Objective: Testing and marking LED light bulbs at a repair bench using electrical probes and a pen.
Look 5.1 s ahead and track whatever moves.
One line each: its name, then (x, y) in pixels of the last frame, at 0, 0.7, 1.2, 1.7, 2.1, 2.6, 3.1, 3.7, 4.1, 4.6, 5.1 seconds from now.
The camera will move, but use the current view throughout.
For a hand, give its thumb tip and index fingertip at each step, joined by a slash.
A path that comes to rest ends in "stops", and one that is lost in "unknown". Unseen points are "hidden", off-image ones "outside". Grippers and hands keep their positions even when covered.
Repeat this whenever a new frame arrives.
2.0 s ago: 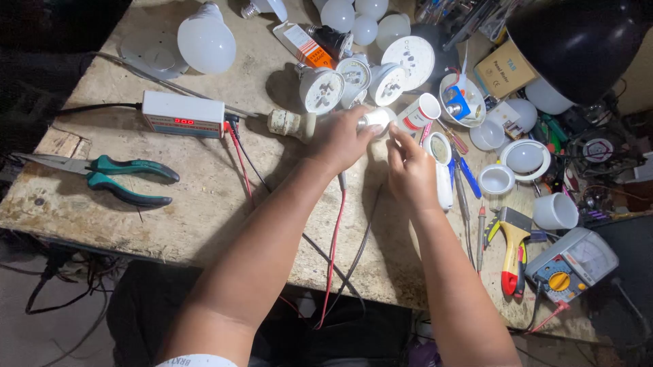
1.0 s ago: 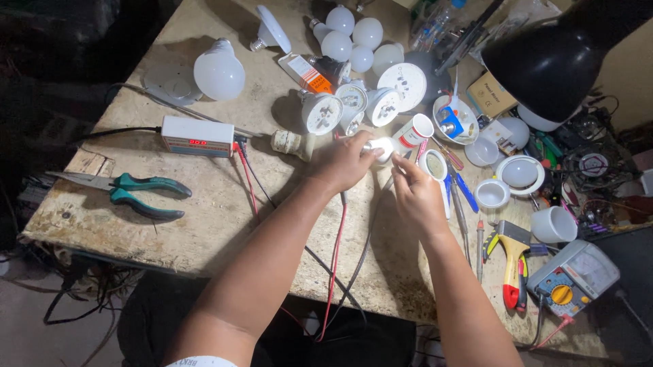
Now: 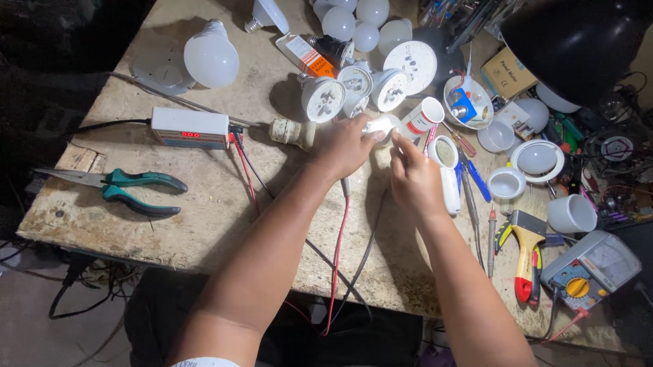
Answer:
small white LED bulb body: (374, 128) (371, 123) (382, 118) (381, 123) (379, 127) (377, 133) (384, 146) (384, 144) (383, 143) (379, 135) (384, 141)
small frosted bulb dome: (390, 125) (386, 121) hidden hidden hidden (391, 130) (399, 143) (400, 141) (398, 140) (393, 131) (398, 140)
thin metal prying tool: (395, 140) (390, 140) hidden hidden hidden (395, 147) (402, 159) (402, 160) (400, 162) (398, 145) (402, 158)
left hand: (379, 133)/(369, 126) (375, 123)/(368, 120) (384, 130)/(380, 108) (363, 136)/(373, 119) (364, 140)/(364, 150) (377, 140)/(369, 133) (383, 147)/(375, 141) (383, 147)/(375, 143) (382, 141)/(374, 140) (383, 140)/(379, 127) (383, 146)/(384, 131)

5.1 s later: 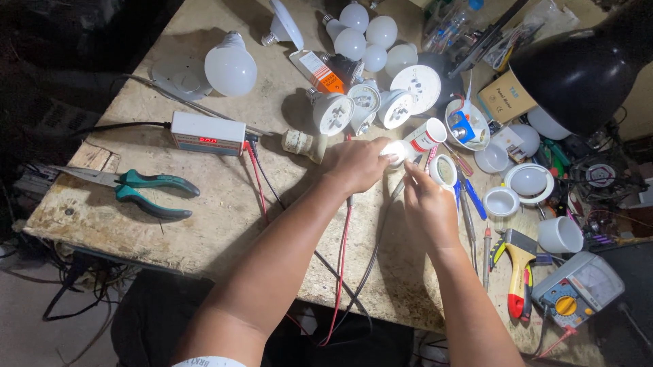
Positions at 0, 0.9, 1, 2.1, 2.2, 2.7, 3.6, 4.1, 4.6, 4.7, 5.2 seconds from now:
small white LED bulb body: (390, 152) (389, 149) (389, 149) (391, 159) (390, 158) (391, 161) (388, 156) (386, 148) (384, 144) (384, 144) (380, 135)
small frosted bulb dome: (403, 151) (401, 146) (402, 147) (405, 157) (405, 158) (404, 158) (401, 155) (397, 144) (397, 142) (397, 142) (391, 132)
thin metal prying tool: (407, 168) (406, 165) (405, 167) (409, 169) (409, 170) (407, 177) (407, 176) (404, 162) (403, 164) (402, 164) (397, 150)
left hand: (390, 156)/(390, 143) (389, 153)/(385, 142) (389, 153)/(385, 142) (392, 162)/(388, 156) (392, 163)/(387, 155) (390, 161)/(388, 155) (388, 157)/(384, 151) (383, 146)/(376, 148) (386, 147)/(380, 134) (385, 146)/(380, 134) (379, 135)/(374, 146)
right hand: (407, 181)/(405, 165) (406, 177)/(404, 163) (404, 182)/(403, 167) (409, 185)/(406, 168) (409, 186)/(406, 170) (408, 190)/(405, 175) (407, 190)/(404, 174) (403, 175)/(402, 159) (403, 175)/(401, 159) (402, 178)/(400, 161) (395, 162)/(396, 145)

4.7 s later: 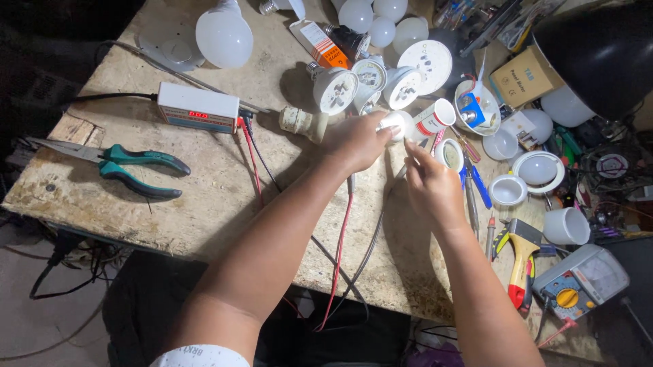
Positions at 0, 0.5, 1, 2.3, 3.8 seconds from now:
small white LED bulb body: (389, 125) (385, 115) (392, 126) (395, 118) (418, 129)
small frosted bulb dome: (403, 123) (398, 112) (411, 126) (434, 152) (412, 117)
thin metal prying tool: (407, 147) (402, 132) (433, 161) hidden (451, 161)
left hand: (390, 127)/(386, 115) (385, 115)/(379, 127) (398, 119)/(394, 119) (403, 140)/(395, 100) (416, 141)/(427, 108)
right hand: (407, 162)/(406, 144) (400, 145)/(402, 127) (440, 163)/(445, 148) (416, 155)/(453, 132) (416, 155)/(439, 133)

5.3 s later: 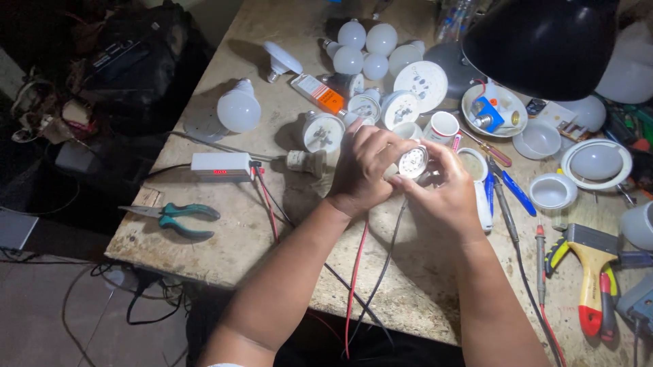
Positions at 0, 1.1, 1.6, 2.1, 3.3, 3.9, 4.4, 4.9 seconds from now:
small white LED bulb body: (410, 162) (414, 150) (379, 178) (378, 183) (380, 182) (378, 182) stops
beige lamp socket: (305, 162) (305, 162) (319, 160) (353, 177) stops
left hand: (401, 177)/(414, 144) (338, 297)/(349, 277) (302, 165)/(308, 149) (333, 177)/(342, 162) (332, 182)/(340, 162) stops
right hand: (395, 180)/(426, 137) (407, 168)/(428, 140) (382, 205)/(396, 161) (380, 205)/(388, 165) (381, 206)/(386, 167) (387, 178)/(381, 182) (379, 207)/(388, 160) (380, 204)/(391, 158)

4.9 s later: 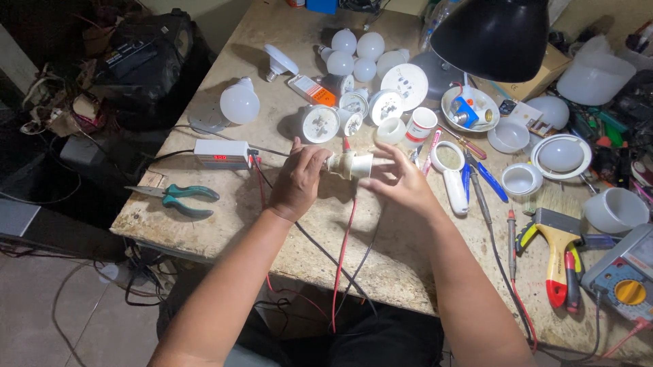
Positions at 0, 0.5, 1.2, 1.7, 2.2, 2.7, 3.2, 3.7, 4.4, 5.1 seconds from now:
small white LED bulb body: (361, 165) (361, 167) (361, 165) (362, 167) (348, 148) (364, 167) (363, 169) (367, 171) (367, 170) (401, 138)
beige lamp socket: (340, 164) (340, 164) (339, 163) (339, 165) (326, 151) (340, 165) (339, 167) (342, 168) (343, 167) (319, 156)
left hand: (318, 166)/(331, 152) (318, 166)/(330, 152) (319, 166)/(332, 151) (320, 164)/(331, 153) (324, 165)/(314, 143) (325, 170)/(329, 154) (324, 179)/(332, 155) (326, 177)/(334, 155) (334, 177)/(335, 153) (303, 147)/(300, 149)
right hand: (365, 186)/(375, 146) (368, 179)/(373, 153) (363, 186)/(375, 147) (365, 186)/(370, 156) (362, 189)/(380, 138) (358, 173)/(366, 161) (365, 181)/(373, 151) (370, 186)/(370, 153) (373, 191)/(376, 158) (397, 158)/(418, 127)

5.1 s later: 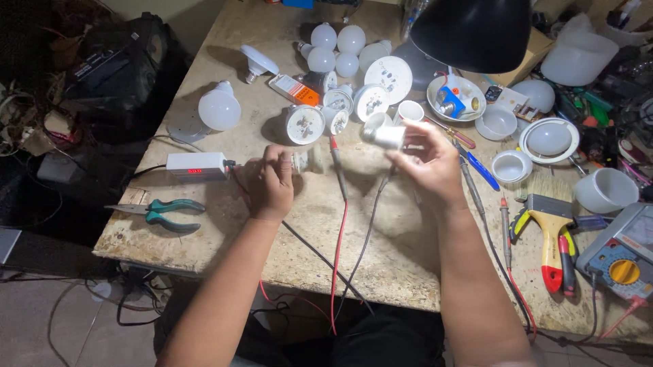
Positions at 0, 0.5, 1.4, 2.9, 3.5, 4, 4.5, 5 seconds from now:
small white LED bulb body: (389, 136) (419, 105) (366, 154) (369, 150) stops
beige lamp socket: (306, 160) (309, 155) (304, 154) (319, 144) hidden hidden hidden hidden
small white cup with red label: (409, 113) (409, 113) (360, 170) stops
red-tipped test probe: (338, 167) (338, 167) (338, 167) (283, 100) (315, 117) (327, 125) (325, 126) (322, 121)
black-tipped test probe: (389, 173) (389, 173) hidden (442, 124) (446, 135) (430, 140) (424, 139) (426, 151)
left hand: (289, 153)/(286, 154) (315, 171)/(294, 153) (296, 158)/(284, 151) (284, 102)/(279, 97) (334, 117)/(333, 114) (342, 126)/(341, 125) (342, 125)/(342, 126) (338, 119)/(338, 124)
right hand: (387, 156)/(405, 124) (404, 111)/(434, 86) (356, 172)/(391, 123) (427, 117)/(429, 105) (424, 129)/(427, 128) (412, 131)/(415, 126) (409, 129)/(410, 124) (397, 144)/(396, 141)

